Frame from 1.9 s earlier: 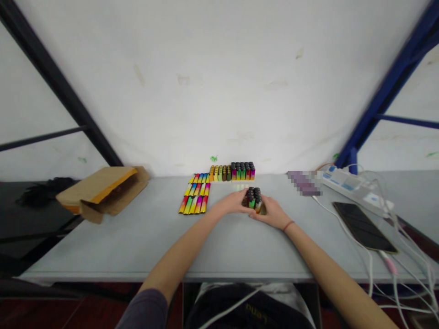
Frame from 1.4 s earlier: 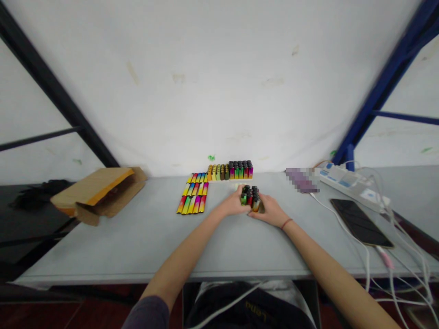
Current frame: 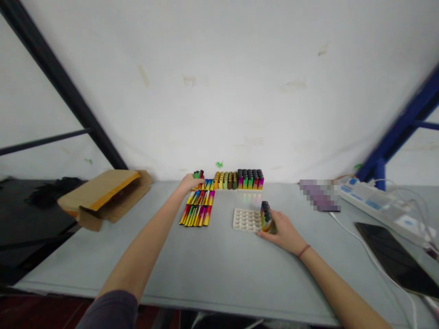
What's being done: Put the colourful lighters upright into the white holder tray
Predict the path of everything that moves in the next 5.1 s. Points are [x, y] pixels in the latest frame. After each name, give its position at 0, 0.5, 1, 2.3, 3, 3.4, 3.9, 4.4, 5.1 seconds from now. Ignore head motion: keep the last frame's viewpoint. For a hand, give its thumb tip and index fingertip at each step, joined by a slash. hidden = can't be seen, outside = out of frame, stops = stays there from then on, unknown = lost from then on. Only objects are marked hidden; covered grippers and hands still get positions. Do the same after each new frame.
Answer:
bunch of colourful lighters: [198, 176] [207, 178] [207, 180] [201, 183] stops
left hand: [206, 178]/[203, 178] [210, 179]/[208, 183] [209, 178]/[203, 180] [200, 181]/[201, 183] [203, 191]/[204, 183] [203, 186]/[205, 183] [203, 186]/[206, 185] [188, 185]/[188, 187] [196, 183]/[195, 185]

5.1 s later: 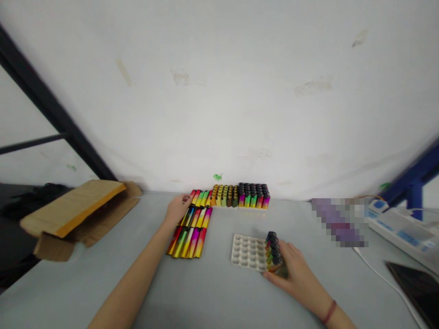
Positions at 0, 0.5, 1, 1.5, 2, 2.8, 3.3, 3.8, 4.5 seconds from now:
white holder tray: [254, 254] [254, 254] [254, 254] [254, 254] [254, 254] [254, 254] [260, 253] [276, 242] [286, 213]
bunch of colourful lighters: [274, 251] [274, 251] [273, 241] [270, 236] [254, 228] [203, 210] [206, 217] [207, 218] [203, 221]
left hand: [191, 198]/[190, 199] [249, 238]/[245, 213] [279, 250]/[276, 229] [280, 243]/[270, 219] [258, 222]/[252, 217] [211, 216]/[202, 204] [207, 213]/[195, 208] [198, 216]/[195, 208] [196, 244]/[197, 219]
right hand: [265, 271]/[265, 239] [265, 270]/[268, 237] [267, 265]/[275, 226] [265, 262]/[276, 225] [266, 261]/[274, 226] [266, 261]/[272, 227] [265, 261]/[272, 228] [283, 252]/[280, 238] [223, 248]/[227, 220]

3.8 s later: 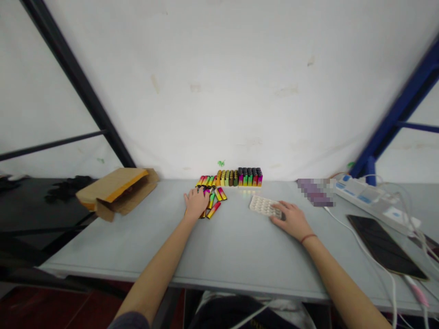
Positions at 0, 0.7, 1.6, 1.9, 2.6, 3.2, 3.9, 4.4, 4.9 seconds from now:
white holder tray: [266, 207] [274, 187] stops
pink and gold lighter: [214, 209] [214, 209] [218, 214] [227, 186] [213, 194] hidden hidden hidden hidden
left hand: [206, 192]/[203, 188] [205, 212]/[205, 196] [205, 202]/[208, 196] [202, 201]/[207, 194] [206, 202]/[207, 193] [202, 199]/[206, 192] [207, 201]/[208, 193] [206, 201]/[208, 194] [213, 191]/[216, 183]
right hand: [273, 216]/[271, 207] [226, 214]/[229, 195] [217, 220]/[216, 217] [227, 187]/[225, 185] [210, 207]/[210, 197] [203, 208]/[208, 194] [208, 202]/[210, 194] [212, 203]/[210, 192] [260, 191]/[259, 186]

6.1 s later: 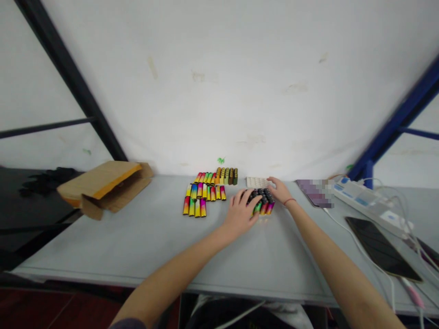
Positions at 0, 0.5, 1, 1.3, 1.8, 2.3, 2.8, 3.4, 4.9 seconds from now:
bunch of colourful lighters: hidden [243, 201] [238, 200] [241, 202] [239, 200] [205, 181] [205, 187] [206, 189] [206, 191]
bunch of colourful lighters: hidden hidden hidden hidden [249, 202] [249, 203] [248, 202] [248, 202] [240, 195]
left hand: [257, 211]/[259, 197] [252, 215]/[243, 188] [247, 208]/[242, 193] [244, 209]/[244, 199] [245, 201]/[242, 193] [209, 184]/[203, 180] [212, 184]/[206, 180] [213, 186]/[212, 183] [243, 196]/[238, 186]

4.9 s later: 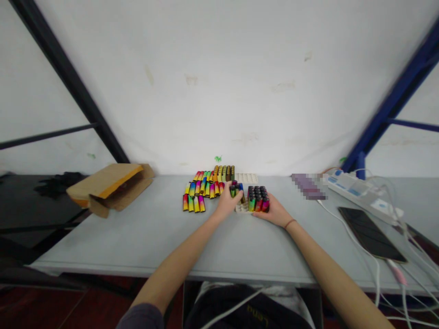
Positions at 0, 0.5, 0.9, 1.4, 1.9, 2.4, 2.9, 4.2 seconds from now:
bunch of colourful lighters: [236, 190] [206, 202] [204, 205] stops
bunch of colourful lighters: [252, 198] [251, 198] [251, 198] [251, 198] [251, 198] [247, 196] [248, 194] [202, 169]
left hand: [239, 191]/[235, 182] [208, 203]/[205, 194] [211, 199]/[204, 192] [214, 198]/[204, 191] [256, 211]/[249, 184] [253, 205]/[251, 191] [253, 198]/[250, 192] [206, 172]/[203, 172]

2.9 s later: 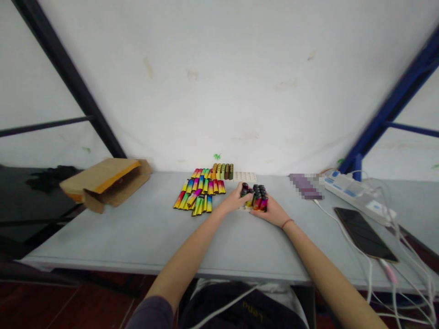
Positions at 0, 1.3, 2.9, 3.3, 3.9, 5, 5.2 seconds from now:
bunch of colourful lighters: [246, 193] [200, 167] [196, 174] [196, 174] [196, 174] [196, 174] hidden
bunch of colourful lighters: [257, 197] [257, 197] [257, 197] [252, 193] [252, 194] [225, 176] [198, 172]
left hand: [251, 197]/[249, 191] [205, 170]/[201, 169] [253, 207]/[248, 183] [256, 203]/[254, 188] [257, 201]/[254, 195] [230, 175]/[228, 175] [205, 172]/[199, 173]

